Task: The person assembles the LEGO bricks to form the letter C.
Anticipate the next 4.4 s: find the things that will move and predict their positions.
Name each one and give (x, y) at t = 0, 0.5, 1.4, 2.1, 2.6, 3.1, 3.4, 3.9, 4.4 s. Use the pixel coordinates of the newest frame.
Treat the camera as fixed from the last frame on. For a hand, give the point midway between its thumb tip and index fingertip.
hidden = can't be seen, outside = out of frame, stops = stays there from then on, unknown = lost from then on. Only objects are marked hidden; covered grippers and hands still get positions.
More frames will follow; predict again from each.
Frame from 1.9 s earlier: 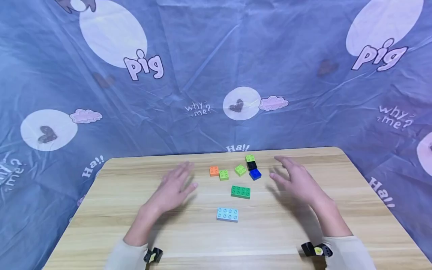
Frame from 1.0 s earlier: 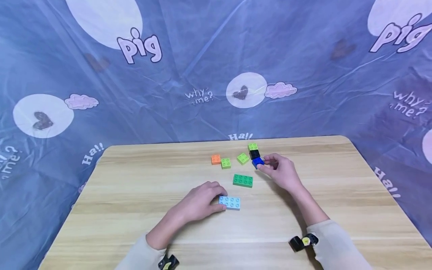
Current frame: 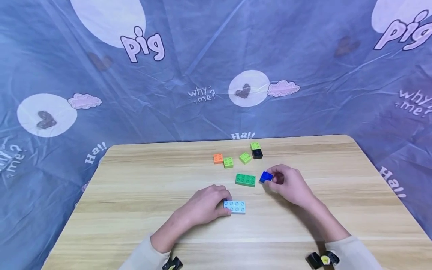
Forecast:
dark blue square brick: (267, 178) (248, 201) (246, 204) stops
left hand: (235, 211) (235, 210) (235, 211) (235, 211) (226, 192) (213, 160) (220, 154) (221, 156) (221, 158)
right hand: (273, 181) (253, 207) (249, 211) (247, 208) (245, 211) stops

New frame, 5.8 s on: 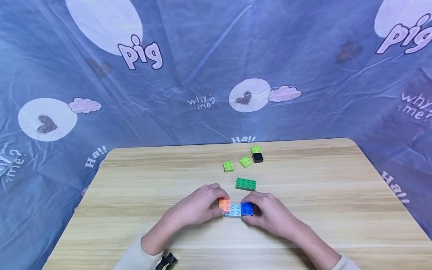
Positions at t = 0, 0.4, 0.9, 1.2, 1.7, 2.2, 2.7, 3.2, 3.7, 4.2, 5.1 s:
lime green square brick: (228, 167) (228, 167) (228, 167) (228, 167) (228, 167) (228, 167) (228, 167) (228, 167) (228, 167) (229, 166) (227, 200)
left hand: (231, 209) (231, 213) (231, 213) (229, 212) (231, 215) (231, 214) (231, 214) (227, 179) (229, 161) (235, 168) (233, 203)

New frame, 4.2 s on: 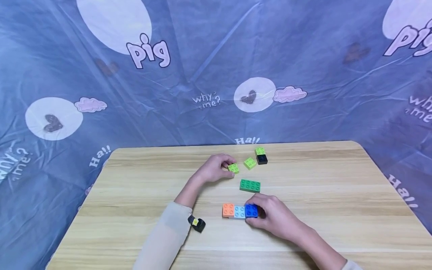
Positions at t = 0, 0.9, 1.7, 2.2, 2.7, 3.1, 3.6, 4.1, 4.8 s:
lime green square brick: (234, 168) (232, 202) (230, 207) stops
left hand: (239, 170) (238, 205) (237, 211) (238, 212) (238, 213) (238, 213) (239, 213) (238, 213) (239, 198)

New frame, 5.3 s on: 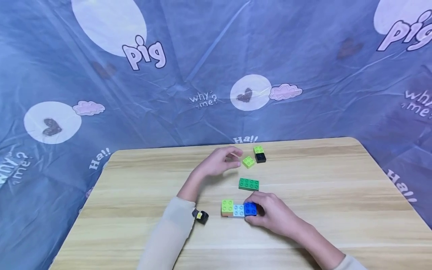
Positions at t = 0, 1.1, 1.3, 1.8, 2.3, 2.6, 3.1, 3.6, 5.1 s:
lime green square brick: (248, 162) (244, 160) (238, 161) (232, 182) (225, 199) stops
left hand: (245, 159) (249, 160) (244, 161) (239, 181) (232, 202) (233, 204) stops

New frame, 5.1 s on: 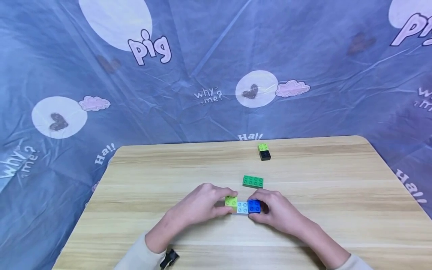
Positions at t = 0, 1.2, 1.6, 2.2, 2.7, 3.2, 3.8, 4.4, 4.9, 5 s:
lime green square brick: (263, 148) (263, 148) (263, 148) (249, 148) (246, 162) (231, 192) (230, 200) stops
left hand: (240, 206) (256, 148) (265, 147) (258, 154) (256, 168) (244, 195) (241, 202) stops

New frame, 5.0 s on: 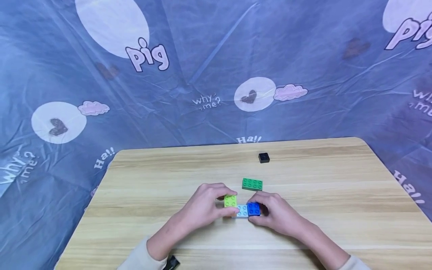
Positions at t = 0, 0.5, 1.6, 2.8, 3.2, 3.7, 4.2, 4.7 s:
right hand: (252, 216) (252, 215) (258, 208) (267, 157) (267, 158) (268, 159) (270, 160) (264, 173)

